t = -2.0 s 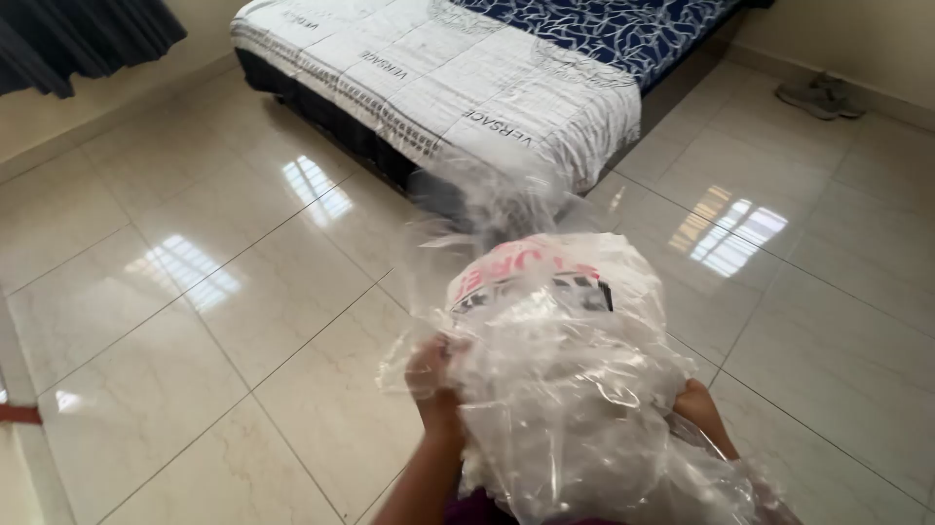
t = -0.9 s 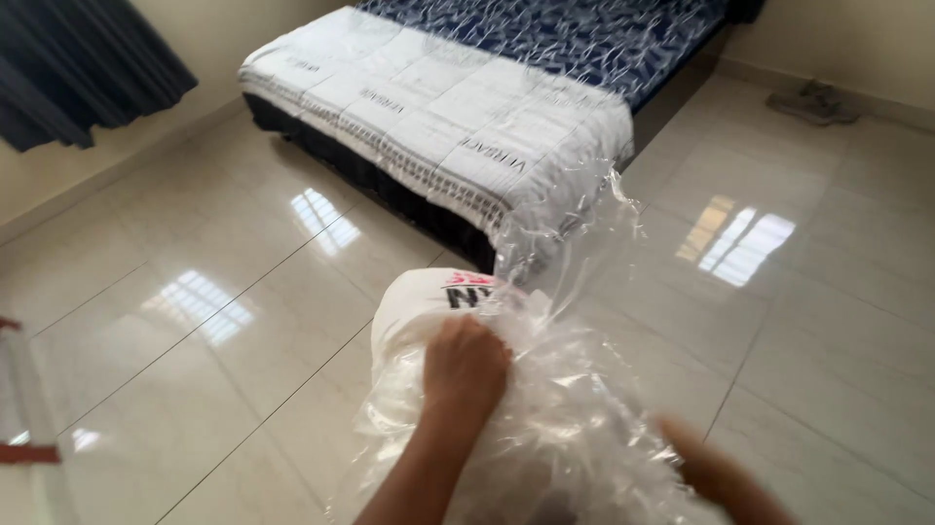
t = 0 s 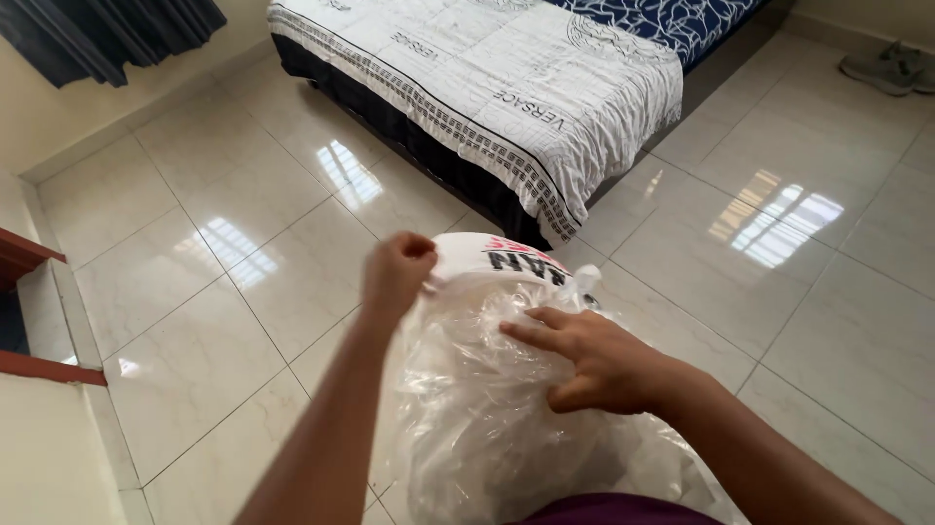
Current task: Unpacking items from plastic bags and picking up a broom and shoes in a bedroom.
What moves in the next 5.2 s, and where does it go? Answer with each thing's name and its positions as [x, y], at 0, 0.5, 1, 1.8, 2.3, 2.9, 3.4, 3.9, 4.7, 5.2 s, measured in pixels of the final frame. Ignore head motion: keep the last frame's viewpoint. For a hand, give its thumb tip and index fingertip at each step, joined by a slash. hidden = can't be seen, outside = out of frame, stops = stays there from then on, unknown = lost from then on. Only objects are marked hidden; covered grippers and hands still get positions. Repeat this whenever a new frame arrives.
white printed plastic shopping bag: [489, 265] [512, 266] [530, 268] [470, 269] [487, 269] [495, 271] [511, 271] [570, 204] [600, 226] [645, 230]
crumpled clear plastic wrapping: [519, 408] [559, 414] [559, 414] [561, 427] [563, 425] [550, 406] [622, 422] [650, 359] [725, 393] [674, 379]
left hand: [435, 253]/[434, 247] [521, 302]/[514, 297] [532, 297]/[516, 298] [577, 316]/[551, 326] [535, 356]/[531, 344] [481, 332]/[480, 322] [559, 386]/[554, 372] [643, 276]/[641, 272] [688, 243]/[700, 237] [545, 314]/[539, 297]
right hand: [559, 407]/[501, 320] [593, 400]/[543, 320] [593, 397]/[549, 318] [574, 374]/[554, 350] [573, 360]/[572, 351] [587, 342]/[577, 313] [630, 351]/[626, 329] [594, 387]/[647, 289] [704, 317]/[729, 279] [704, 330]/[745, 298]

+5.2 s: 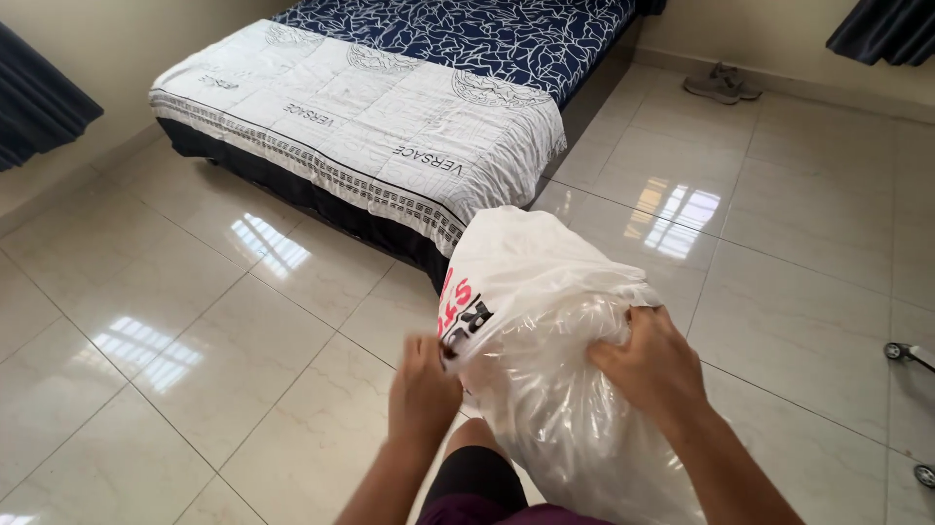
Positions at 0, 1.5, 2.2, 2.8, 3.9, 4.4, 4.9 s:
white printed plastic shopping bag: [526, 265] [436, 294] [493, 444] [358, 408] [354, 402] [384, 344] [376, 339]
crumpled clear plastic wrapping: [577, 401] [630, 342] [622, 274] [468, 332] [512, 383] [485, 422] [461, 461]
left hand: [454, 363]/[447, 346] [563, 310]/[554, 287] [538, 341]/[521, 329] [397, 321]/[386, 369] [440, 402]/[435, 472] [362, 424]/[365, 437] [352, 366]/[350, 358]
right hand: [590, 349]/[620, 310] [643, 404]/[676, 314] [669, 237]/[756, 122] [454, 399]/[399, 412] [466, 337]/[432, 243] [448, 392]/[399, 371] [418, 482]/[366, 476]

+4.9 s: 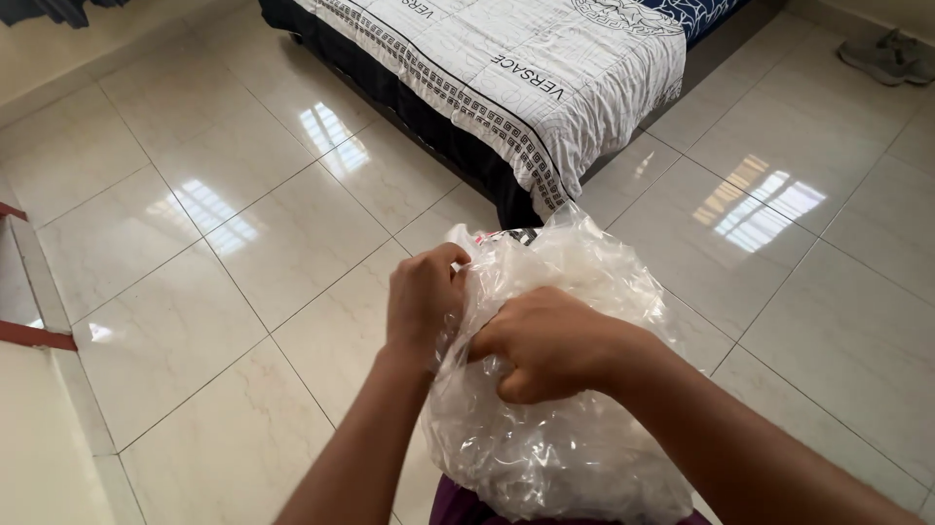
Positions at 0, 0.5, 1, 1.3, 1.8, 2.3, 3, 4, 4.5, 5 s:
white printed plastic shopping bag: [489, 248] [501, 263] [478, 278] [472, 279] [465, 286] [457, 268] [518, 205] [609, 180] [643, 221] [588, 228]
crumpled clear plastic wrapping: [562, 379] [569, 373] [620, 350] [607, 364] [598, 341] [584, 348] [657, 295] [654, 334] [690, 399] [719, 370]
left hand: [463, 268]/[460, 260] [506, 272]/[508, 277] [565, 312]/[534, 293] [559, 324]/[533, 320] [580, 286]/[561, 312] [533, 287]/[512, 308] [589, 231]/[575, 267] [600, 196]/[602, 182] [726, 339]/[682, 336] [634, 332]/[646, 327]
right hand: [520, 386]/[465, 368] [498, 345]/[509, 329] [573, 422]/[555, 373] [645, 359]/[630, 309] [526, 353]/[525, 311] [567, 265]/[554, 244] [616, 241]/[631, 142] [616, 303]/[583, 255] [650, 285]/[633, 276] [733, 439]/[777, 332]

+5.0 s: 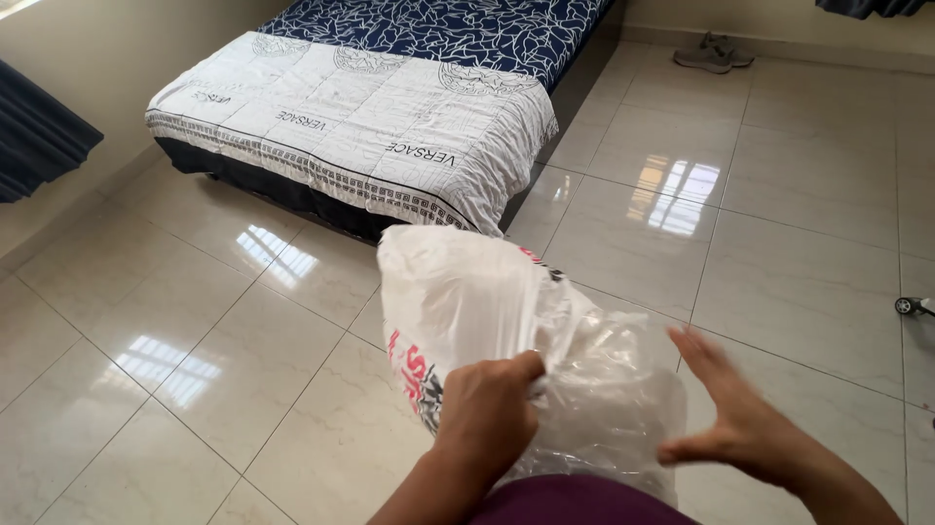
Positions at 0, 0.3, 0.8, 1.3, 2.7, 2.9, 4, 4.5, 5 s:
white printed plastic shopping bag: [460, 306] [447, 301] [422, 322] [418, 289] [515, 292] [487, 335] [382, 315] [320, 315] [358, 315]
crumpled clear plastic wrapping: [606, 401] [594, 367] [573, 368] [587, 401] [510, 395] [528, 375] [464, 345] [484, 366] [540, 423]
left hand: [527, 389]/[538, 380] [564, 364]/[555, 352] [533, 231]/[511, 226] [570, 315]/[550, 293] [459, 274]/[470, 258] [476, 293]/[483, 293] [413, 310]/[424, 296] [470, 246]/[437, 257] [500, 307]/[482, 316]
right hand: [659, 449]/[661, 335] [585, 418]/[623, 292] [579, 292]/[541, 250] [530, 291]/[556, 275] [506, 352]/[503, 349] [483, 350]/[490, 351] [494, 430]/[475, 342] [487, 324]/[465, 247] [461, 342]/[423, 205]

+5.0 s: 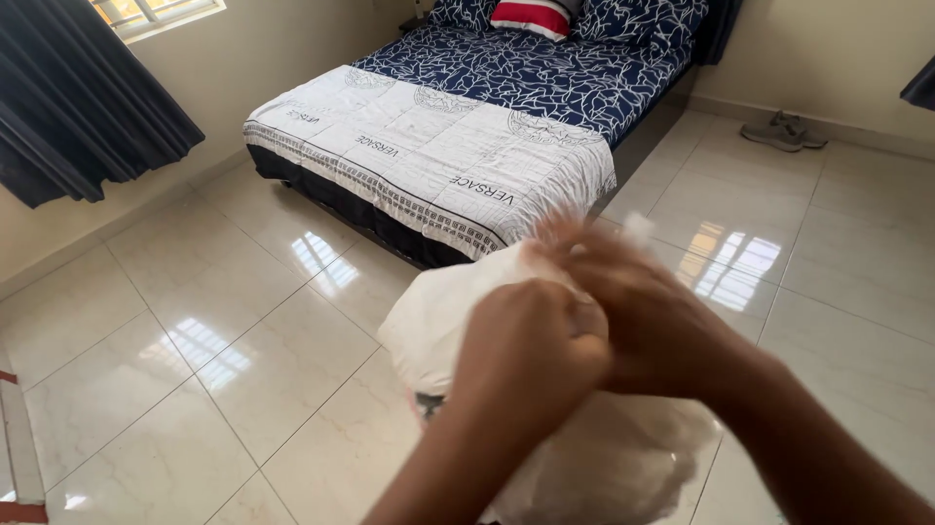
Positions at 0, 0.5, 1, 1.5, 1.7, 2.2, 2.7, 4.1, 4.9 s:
white printed plastic shopping bag: [460, 328] [548, 364] [577, 369] [567, 345] [571, 330] [556, 237] [457, 179] [492, 278] [536, 293]
crumpled clear plastic wrapping: [606, 437] [581, 463] [595, 469] [618, 415] [611, 404] [538, 309] [426, 245] [482, 312] [532, 309]
left hand: [579, 339]/[560, 345] [521, 393]/[527, 377] [545, 416]/[549, 391] [603, 290]/[604, 294] [628, 286]/[619, 277] [510, 245]/[542, 201] [373, 198]/[369, 190] [448, 258]/[449, 251] [471, 288]/[480, 285]
right hand: [541, 363]/[531, 250] [543, 395]/[572, 373] [577, 393]/[609, 383] [608, 320]/[642, 308] [621, 306]/[657, 299] [619, 242]/[647, 269] [514, 200]/[526, 223] [507, 318]/[542, 311] [568, 298]/[587, 323]

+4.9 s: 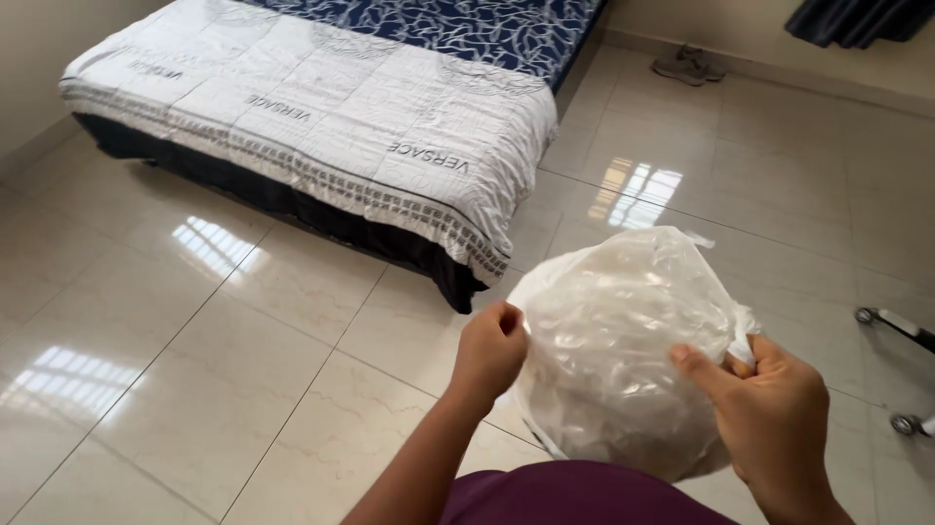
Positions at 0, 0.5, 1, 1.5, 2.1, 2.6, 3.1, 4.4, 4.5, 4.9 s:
white printed plastic shopping bag: [621, 335] [544, 340] [638, 373] [701, 324] [595, 277] [613, 329] [628, 328] [565, 325] [576, 325] [623, 311]
crumpled clear plastic wrapping: [621, 357] [604, 352] [593, 341] [654, 354] [535, 360] [515, 342] [505, 293] [509, 265] [509, 268] [540, 222]
left hand: [519, 330]/[524, 320] [602, 311]/[551, 310] [559, 305]/[562, 307] [659, 221]/[666, 214] [851, 331]/[770, 367] [660, 375]/[674, 358] [629, 339]/[653, 343] [646, 360]/[635, 341] [626, 355]/[624, 346] [613, 329]/[631, 315]
right hand: [682, 349]/[714, 380] [650, 355]/[684, 397] [658, 383]/[626, 374] [712, 293]/[723, 244] [670, 334]/[671, 327] [636, 343]/[633, 335] [617, 362]/[631, 373] [652, 323]/[642, 326] [631, 332]/[631, 335] [641, 313]/[677, 292]

